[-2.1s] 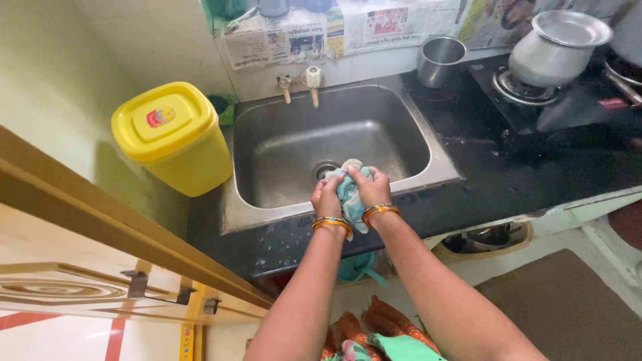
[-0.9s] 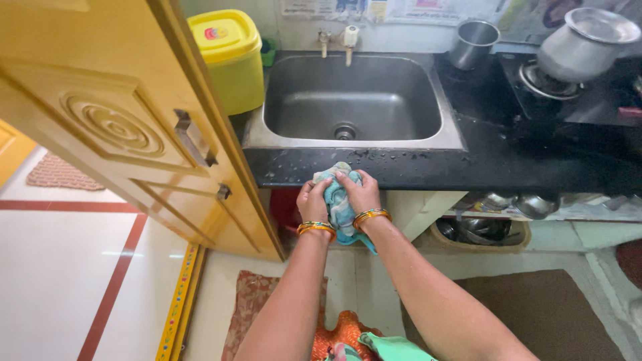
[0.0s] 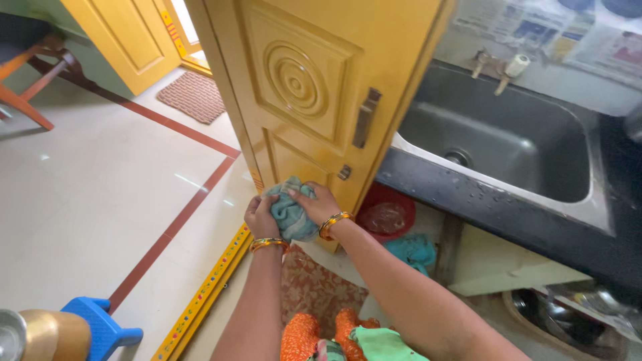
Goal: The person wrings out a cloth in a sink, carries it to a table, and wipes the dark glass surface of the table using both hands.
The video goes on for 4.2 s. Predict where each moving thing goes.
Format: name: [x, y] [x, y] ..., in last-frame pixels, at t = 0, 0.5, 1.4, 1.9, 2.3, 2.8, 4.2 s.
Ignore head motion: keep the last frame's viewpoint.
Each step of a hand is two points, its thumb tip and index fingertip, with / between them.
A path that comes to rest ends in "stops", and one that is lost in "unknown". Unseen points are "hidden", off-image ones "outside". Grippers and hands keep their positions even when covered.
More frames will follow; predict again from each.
teal striped cloth: [292, 210] [238, 201] [178, 186] [145, 162] [126, 159] [91, 143] outside
left hand: [271, 197]/[271, 200] [217, 184]/[214, 193] [149, 172]/[151, 171] [113, 153]/[116, 153] [91, 154]/[95, 155] [59, 137]/[62, 138] outside
right hand: [290, 191]/[300, 187] [232, 177]/[244, 172] [164, 161]/[172, 161] [128, 140]/[135, 143] [105, 139]/[112, 145] [70, 123]/[79, 128] outside

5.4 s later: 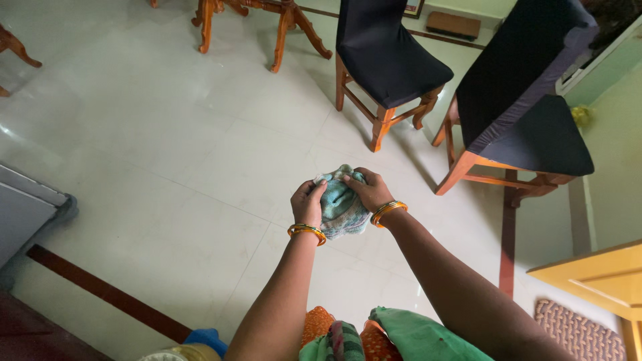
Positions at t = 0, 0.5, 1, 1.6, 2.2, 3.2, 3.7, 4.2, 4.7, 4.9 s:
teal striped cloth: [341, 202] [291, 163] [277, 139] [282, 82] [278, 62] [241, 33] [248, 11] outside outside outside
left hand: [323, 181]/[326, 185] [276, 143]/[279, 147] [261, 121]/[264, 124] [267, 68]/[269, 72] [265, 50]/[267, 54] [232, 24]/[234, 27] [240, 4]/[241, 9] outside outside outside
right hand: [345, 177]/[347, 177] [295, 138]/[299, 141] [277, 115]/[282, 118] [280, 60]/[284, 66] [275, 40]/[279, 47] [240, 12]/[245, 20] outside outside outside outside

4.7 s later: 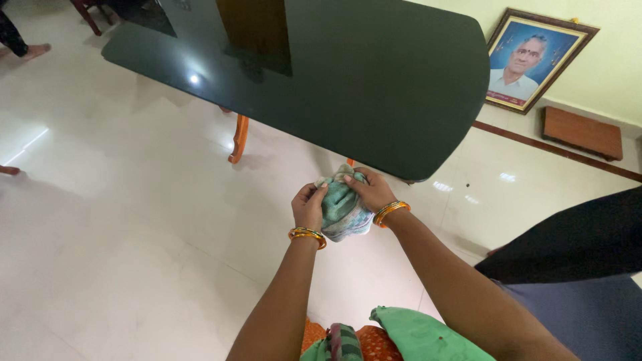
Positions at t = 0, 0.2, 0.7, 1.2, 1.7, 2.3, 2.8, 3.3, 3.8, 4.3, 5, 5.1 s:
teal striped cloth: [343, 204] [326, 184] [286, 155] [278, 140] [281, 106] [271, 85] [237, 69] [202, 63] [190, 56] [194, 37] [208, 39] [207, 38]
left hand: [324, 185]/[326, 186] [310, 167]/[311, 168] [272, 137]/[274, 140] [266, 126]/[267, 128] [268, 93]/[270, 97] [256, 75]/[259, 78] [224, 57]/[227, 60] [189, 50]/[193, 54] [176, 42]/[181, 46] [183, 25]/[186, 28] [194, 25]/[196, 28] [191, 21]/[192, 23]
right hand: [344, 177]/[343, 176] [327, 156]/[327, 157] [287, 131]/[293, 131] [278, 115]/[283, 118] [280, 82]/[286, 85] [268, 60]/[271, 64] [234, 46]/[240, 50] [198, 42]/[206, 46] [187, 36]/[196, 39] [192, 18]/[199, 21] [215, 24]/[228, 25] [218, 25]/[231, 28]

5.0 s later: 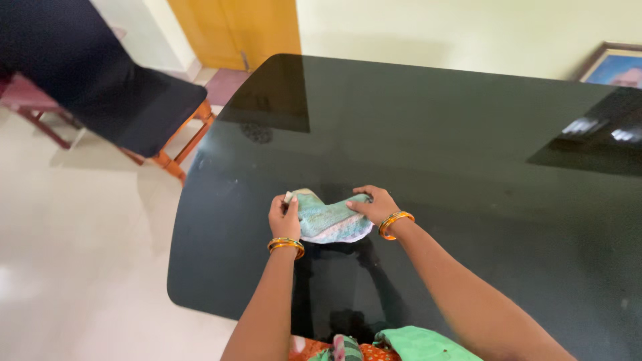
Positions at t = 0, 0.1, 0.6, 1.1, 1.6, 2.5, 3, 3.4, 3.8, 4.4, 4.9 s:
teal striped cloth: [329, 220] [327, 217] [298, 204] [298, 231] [291, 233] [311, 206] [316, 217] [307, 224] [314, 229] [351, 252] [354, 256]
left hand: [295, 197]/[294, 198] [291, 193]/[289, 193] [247, 171]/[243, 166] [248, 214]/[240, 195] [285, 253]/[282, 241] [258, 199]/[263, 195] [260, 224]/[264, 225] [279, 244]/[286, 224] [301, 269]/[304, 245] [344, 270]/[351, 251] [343, 275]/[338, 246]
right hand: [348, 204]/[354, 191] [347, 201]/[355, 190] [346, 192]/[349, 181] [351, 243]/[357, 226] [336, 229]/[328, 219] [359, 201]/[363, 189] [370, 232]/[377, 217] [347, 240]/[348, 217] [347, 273]/[352, 250] [401, 279]/[410, 282] [353, 274]/[369, 246]

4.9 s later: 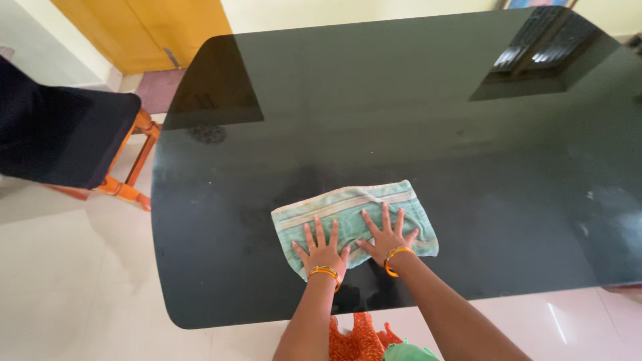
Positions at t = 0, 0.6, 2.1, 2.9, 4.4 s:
teal striped cloth: [353, 226] [322, 217] [246, 187] [243, 193] [234, 200]
left hand: [348, 246]/[335, 221] [309, 231]/[296, 209] [243, 195]/[221, 175] [231, 213]/[218, 193] [222, 223]/[210, 202]
right hand: [357, 243]/[364, 212] [319, 233]/[333, 199] [246, 207]/[259, 175] [248, 220]/[254, 185] [236, 234]/[235, 190]

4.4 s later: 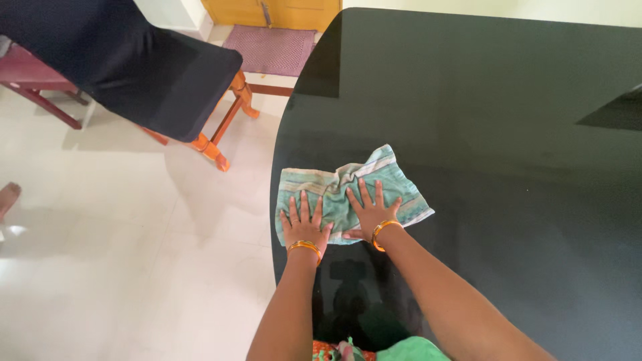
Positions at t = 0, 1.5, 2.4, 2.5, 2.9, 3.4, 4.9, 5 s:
teal striped cloth: [346, 201] [358, 230] [341, 188] [340, 184] [339, 163] [341, 136] [363, 67] [366, 62]
left hand: [331, 222]/[319, 196] [353, 246]/[330, 221] [337, 199]/[315, 177] unknown
right hand: [343, 238]/[348, 189] [360, 260]/[358, 220] [342, 213]/[342, 181] [341, 209]/[340, 177] [338, 185]/[340, 156] [340, 157]/[345, 130] [359, 81]/[368, 60] [361, 76]/[370, 56]

